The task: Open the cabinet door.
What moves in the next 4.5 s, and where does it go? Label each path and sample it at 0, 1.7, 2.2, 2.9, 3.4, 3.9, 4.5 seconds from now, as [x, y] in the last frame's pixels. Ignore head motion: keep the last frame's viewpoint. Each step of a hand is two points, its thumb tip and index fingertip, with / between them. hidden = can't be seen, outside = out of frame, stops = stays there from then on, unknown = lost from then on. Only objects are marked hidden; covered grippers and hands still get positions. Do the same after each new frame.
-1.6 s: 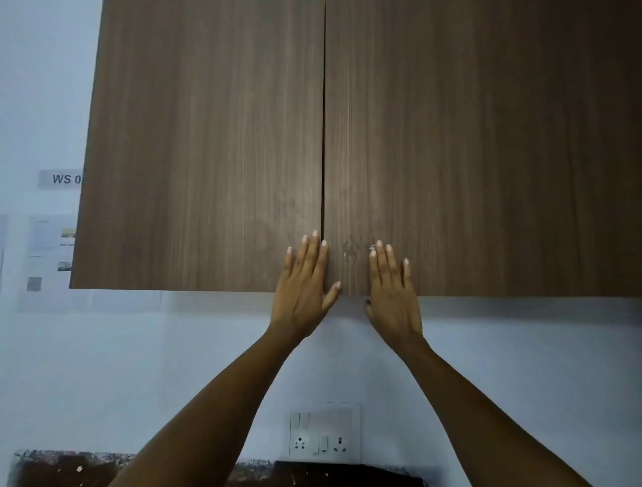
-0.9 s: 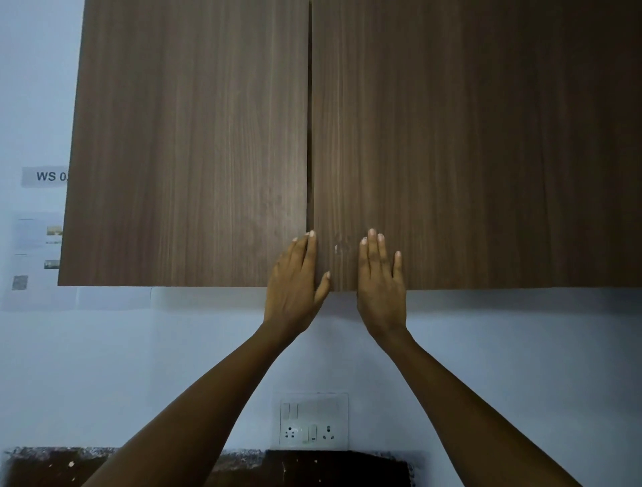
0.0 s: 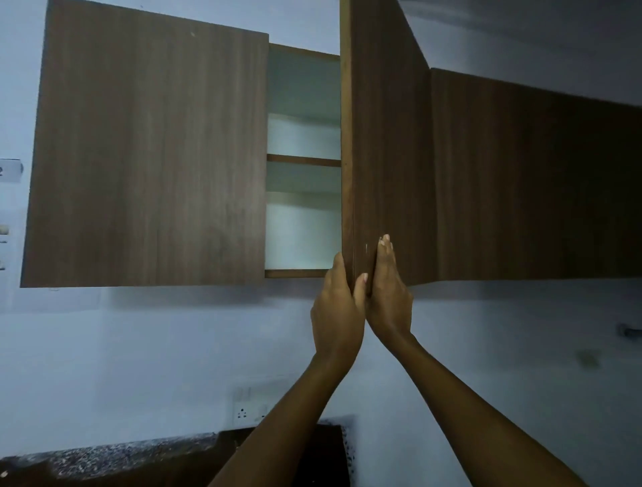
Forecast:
wooden cabinet door (right-hinged): [389, 151] [573, 144] [501, 158] [478, 163] stops
wooden cabinet door (left-hinged): [150, 151] [150, 151] [150, 151] [150, 151] [150, 151] [165, 166] [166, 171]
left hand: [363, 271]/[340, 248] outside unknown

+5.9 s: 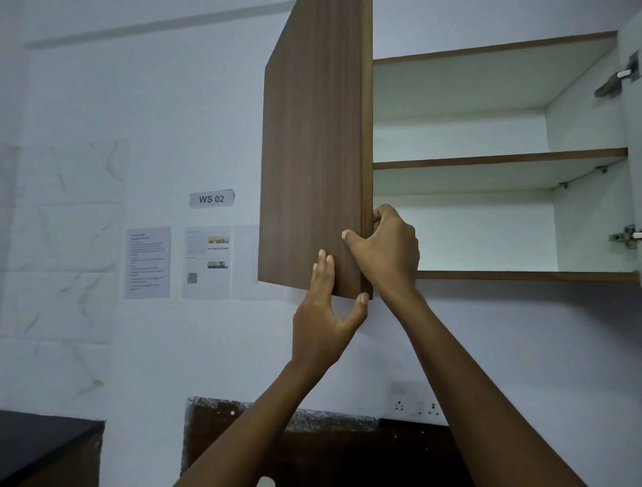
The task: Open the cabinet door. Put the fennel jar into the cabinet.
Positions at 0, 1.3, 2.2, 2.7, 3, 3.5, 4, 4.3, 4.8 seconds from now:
wooden cabinet door (left-hinged): [316, 151] [147, 139] hidden hidden hidden hidden hidden hidden hidden
left hand: [365, 294]/[331, 249] [66, 292]/[101, 284] outside outside outside outside outside outside outside
right hand: [349, 226]/[368, 221] [82, 229]/[97, 220] outside outside outside outside outside outside outside

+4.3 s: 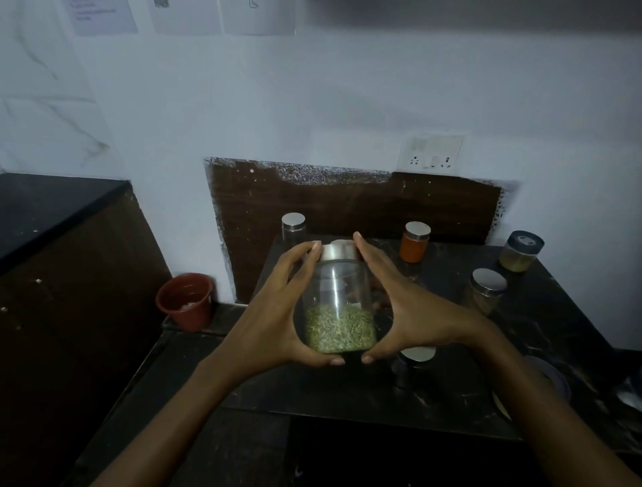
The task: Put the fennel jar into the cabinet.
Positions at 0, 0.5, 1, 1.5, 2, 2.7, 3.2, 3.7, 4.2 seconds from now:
fennel jar with silver lid: [339, 299] [355, 298] [361, 301] [359, 303] [362, 303] [442, 285] [529, 156] outside outside
left hand: [349, 361]/[323, 237] [356, 361]/[326, 235] [364, 364]/[330, 241] [364, 366]/[334, 244] [368, 359]/[343, 250] [424, 343]/[399, 229] [483, 228]/[468, 111] [404, 34]/outside outside
right hand: [358, 356]/[356, 230] [370, 359]/[367, 233] [381, 364]/[370, 238] [383, 366]/[368, 240] [386, 368]/[374, 243] [452, 344]/[424, 224] [496, 232]/[498, 103] [418, 41]/outside outside

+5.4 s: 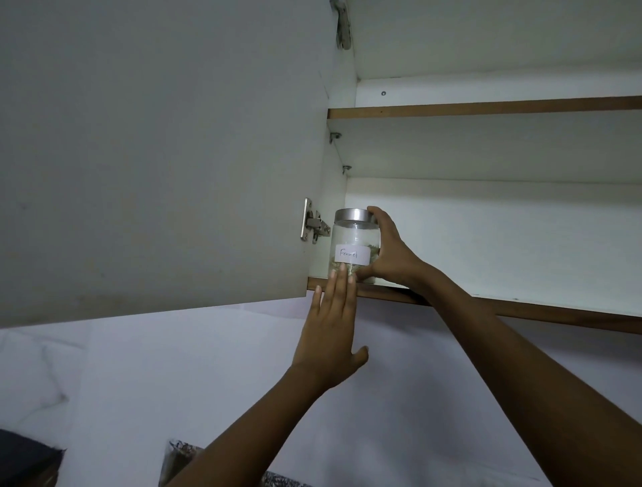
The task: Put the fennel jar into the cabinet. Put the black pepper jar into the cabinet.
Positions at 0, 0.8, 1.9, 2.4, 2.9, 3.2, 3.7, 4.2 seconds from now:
left hand: [372, 342]/[357, 273] [415, 380]/[398, 311] unknown
right hand: [352, 273]/[364, 211] [401, 345]/[422, 266] unknown

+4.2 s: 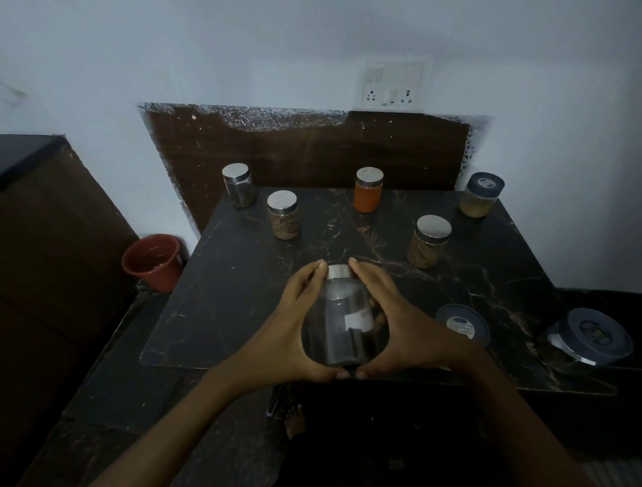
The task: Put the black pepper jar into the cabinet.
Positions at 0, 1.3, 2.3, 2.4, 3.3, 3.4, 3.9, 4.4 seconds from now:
black pepper jar with silver lid: [344, 316] [359, 298] [331, 75] outside outside outside outside outside
left hand: [352, 376]/[327, 255] [361, 353]/[333, 238] [329, 148]/outside [313, 82]/outside outside outside outside outside
right hand: [353, 375]/[349, 254] [377, 358]/[364, 239] [347, 153]/outside [333, 85]/outside outside outside outside outside

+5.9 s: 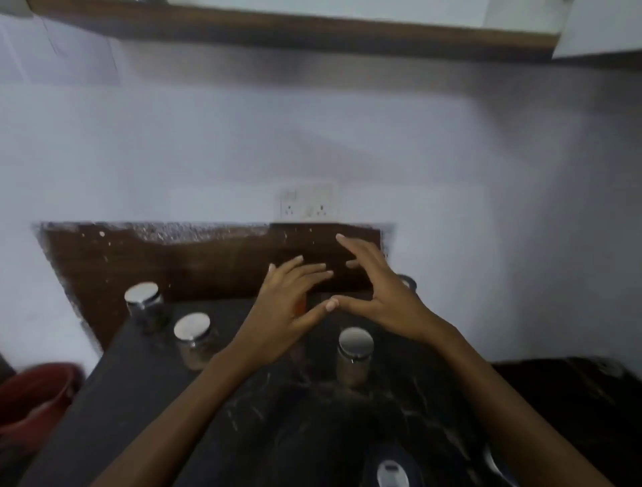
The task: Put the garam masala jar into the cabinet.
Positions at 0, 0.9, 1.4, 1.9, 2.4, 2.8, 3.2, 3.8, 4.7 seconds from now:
garam masala jar with dark blue lid: [392, 469] outside outside outside outside outside outside outside outside
left hand: [334, 300]/[336, 267] outside/[375, 468] outside/[372, 429] outside/[375, 422] outside/[368, 415] outside/[359, 412] outside/[357, 414] outside/[352, 419] outside/[338, 411]
right hand: [325, 297]/[335, 234] outside/[389, 464] [399, 450]/[393, 434] outside/[389, 413] outside/[393, 418] outside/[397, 413] outside/[404, 413] outside/[391, 416] outside/[376, 426]

